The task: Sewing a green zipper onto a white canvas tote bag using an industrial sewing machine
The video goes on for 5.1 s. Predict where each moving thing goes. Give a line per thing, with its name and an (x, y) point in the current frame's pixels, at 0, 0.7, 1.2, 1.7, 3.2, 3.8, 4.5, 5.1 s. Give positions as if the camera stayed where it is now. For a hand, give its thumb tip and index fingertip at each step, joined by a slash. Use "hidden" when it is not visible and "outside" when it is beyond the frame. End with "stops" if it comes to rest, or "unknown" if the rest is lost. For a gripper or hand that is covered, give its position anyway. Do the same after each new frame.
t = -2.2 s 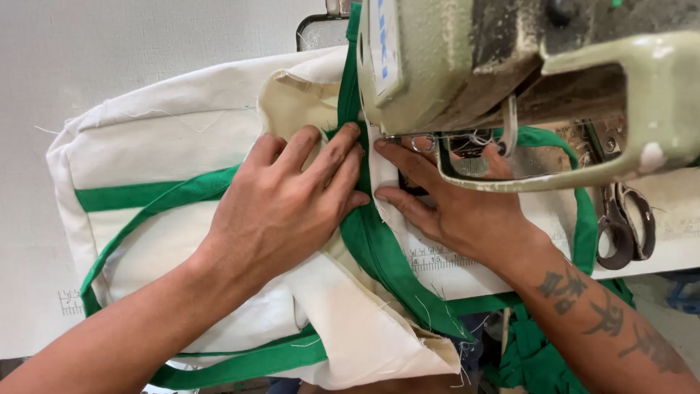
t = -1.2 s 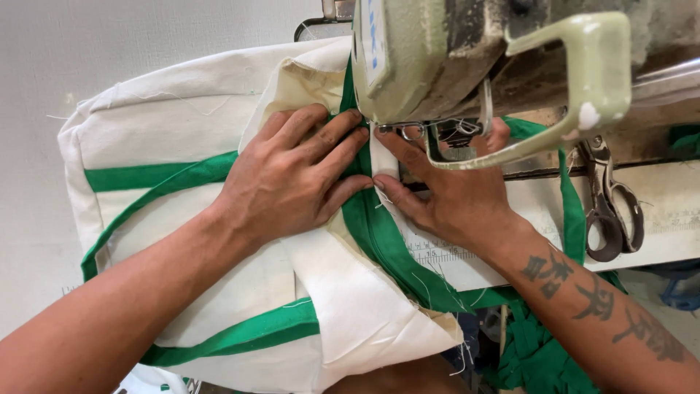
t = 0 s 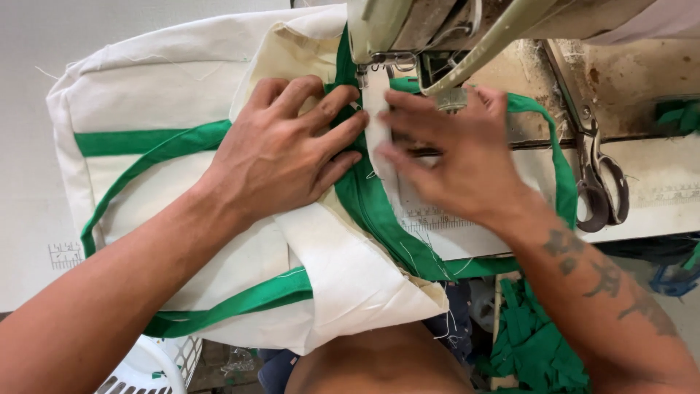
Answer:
white canvas tote bag with green handles: (208, 170) (204, 170) (206, 166) (199, 168) (195, 172) (228, 208) (237, 218) (243, 219)
green zipper strip: (355, 175) (357, 177) (361, 178) (358, 180) (351, 157) (355, 162) (358, 182) (367, 206)
left hand: (359, 152)/(361, 116) (355, 155)/(360, 119) (357, 154)/(364, 116) (355, 163)/(365, 121) (350, 166)/(363, 115) (384, 335)/(401, 244) (360, 308)/(370, 265) (378, 351)/(385, 321)
right hand: (381, 144)/(382, 106) (463, 35)/(424, 28) unknown

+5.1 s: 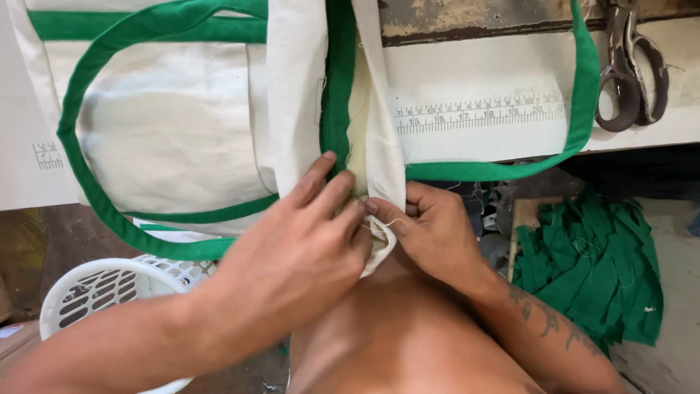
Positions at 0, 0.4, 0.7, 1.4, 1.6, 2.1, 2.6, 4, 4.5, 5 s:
white canvas tote bag with green handles: (208, 98) (218, 100) (219, 101) (217, 92) (203, 95) (194, 74) (193, 78) (196, 56) (206, 64) (191, 61)
green zipper strip: (339, 77) (326, 86) (324, 86) (327, 74) (325, 55) (329, 48) (343, 62) (337, 32) (340, 37) (330, 43)
left hand: (353, 240)/(363, 210) (333, 202)/(367, 162) (333, 206)/(366, 164) (338, 177)/(345, 173) (369, 157)/(368, 113) (336, 141)/(366, 107) (344, 140)/(333, 54) (336, 121)/(340, 119) (322, 124)/(370, 116) (361, 126)/(355, 71)
right hand: (374, 205)/(384, 215) (407, 201)/(423, 238) (394, 208)/(427, 229) (383, 211)/(391, 237) (381, 212)/(389, 239) (370, 102)/(356, 25) (370, 106)/(360, 34) (378, 143)/(400, 135) (383, 155)/(404, 149) (389, 170)/(388, 164)

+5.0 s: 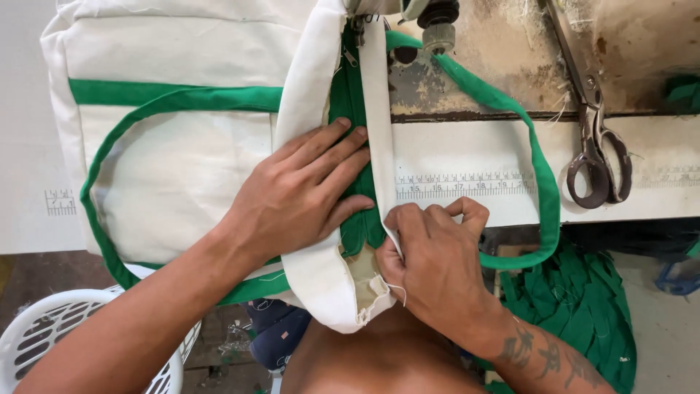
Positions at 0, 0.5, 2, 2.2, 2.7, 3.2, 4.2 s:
white canvas tote bag with green handles: (224, 137) (221, 140) (216, 132) (216, 128) (209, 97) (215, 138) (231, 162)
green zipper strip: (350, 126) (348, 127) (346, 133) (347, 132) (345, 100) (365, 127) (355, 137)
left hand: (375, 201)/(372, 153) (370, 203)/(376, 146) (358, 168)/(366, 109) (359, 167)/(369, 108) (352, 139)/(363, 84) (365, 315)/(369, 293) (347, 238)/(375, 197)
right hand: (396, 236)/(396, 233) (378, 218)/(385, 209) (369, 182)/(366, 102) (372, 182)/(367, 102) (371, 159)/(367, 76) (437, 198)/(444, 199) (393, 261)/(410, 274)

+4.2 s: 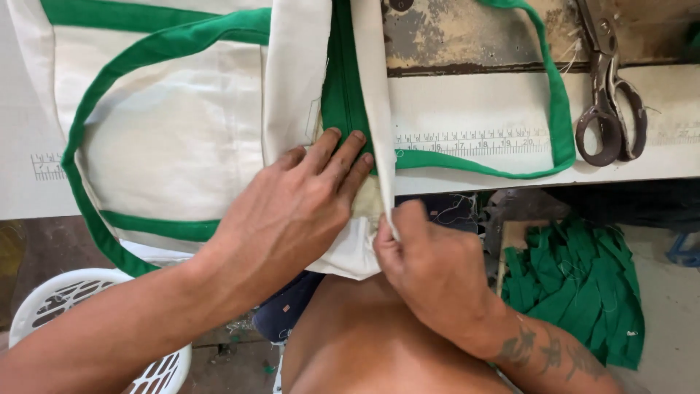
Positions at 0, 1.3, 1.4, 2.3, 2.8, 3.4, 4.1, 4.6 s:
white canvas tote bag with green handles: (213, 109) (198, 94) (198, 99) (200, 100) (204, 104) (205, 98) (189, 98) (187, 98)
green zipper strip: (345, 82) (327, 63) (325, 64) (333, 62) (334, 61) (332, 57) stops
left hand: (339, 193)/(368, 149) (328, 164)/(358, 135) (330, 159)/(359, 133) (350, 148)/(356, 120) (343, 147)/(337, 146) (364, 152)/(352, 120) (355, 151)/(357, 107) (352, 133)/(341, 79)
right hand: (388, 219)/(406, 232) (360, 220)/(375, 201) (367, 182)/(380, 159) (373, 232)/(389, 227) (376, 232)/(394, 243) (373, 233)/(383, 242) (367, 154)/(357, 79) (368, 156)/(358, 76)

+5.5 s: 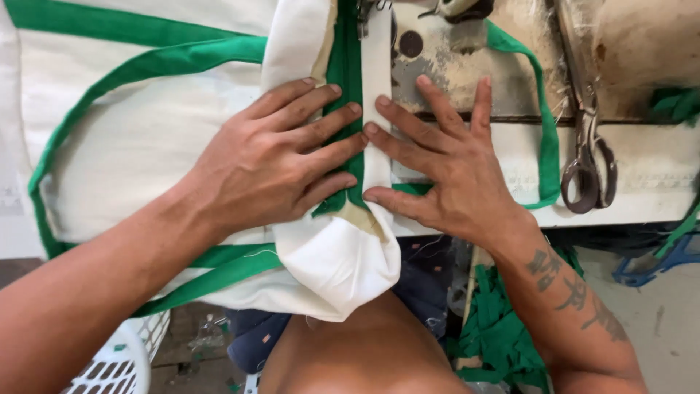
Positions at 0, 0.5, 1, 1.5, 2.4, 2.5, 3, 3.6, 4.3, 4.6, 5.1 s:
white canvas tote bag with green handles: (191, 126) (192, 61) (160, 32) (197, 100) (190, 99) (192, 96) (192, 95) (189, 97) (181, 94) (181, 95) (176, 50)
green zipper strip: (345, 88) (341, 3) outside (362, 72) (347, 55) (344, 58) (352, 48) (351, 60) (345, 60) (349, 55) (344, 14)
left hand: (360, 177)/(367, 134) (323, 103)/(358, 77) (301, 149)/(314, 131) (372, 344)/(346, 281) (334, 139)/(347, 128) (340, 149)/(356, 114) (339, 147)/(368, 106) (358, 172)/(373, 125) (342, 153)/(352, 114) (350, 159)/(360, 128) (350, 101)/(356, 83)
right hand: (366, 193)/(364, 128) (374, 135)/(365, 70) (375, 115)/(361, 46) (369, 215)/(401, 184) (391, 236)/(384, 222) (389, 236)/(386, 223) (387, 232)/(376, 218) (369, 170)/(380, 113) (361, 173)/(364, 126) (365, 175)/(365, 128) (370, 131)/(369, 80)

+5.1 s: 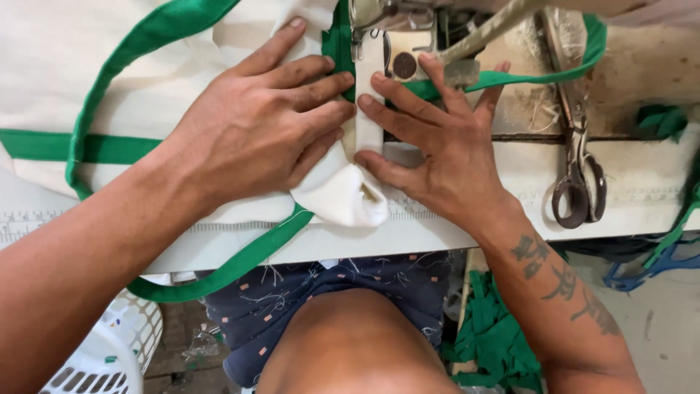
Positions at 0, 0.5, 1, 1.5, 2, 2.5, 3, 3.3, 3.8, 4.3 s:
white canvas tote bag with green handles: (170, 77) (159, 43) (178, 109) (167, 99) (137, 107) (140, 115) (141, 127) (155, 125) (156, 112) (167, 92)
green zipper strip: (338, 38) outside (330, 7) (327, 18) (323, 29) (309, 28) (314, 39) (321, 33) (319, 31) (324, 21)
left hand: (344, 125)/(350, 106) (343, 84)/(347, 69) (325, 262)/(321, 274) (422, 312)/(407, 233) (332, 159)/(338, 123) (336, 171)/(368, 113) (339, 171)/(369, 118) (349, 191)/(375, 116) (333, 194)/(350, 117) (330, 185)/(358, 107)
right hand: (365, 150)/(363, 102) (366, 128)/(365, 67) (363, 108)/(364, 50) (385, 200)/(383, 190) (377, 206)/(403, 219) (380, 217)/(372, 219) (383, 224)/(364, 210) (365, 175)/(369, 111) (365, 173)/(366, 110) (365, 166)/(367, 102)

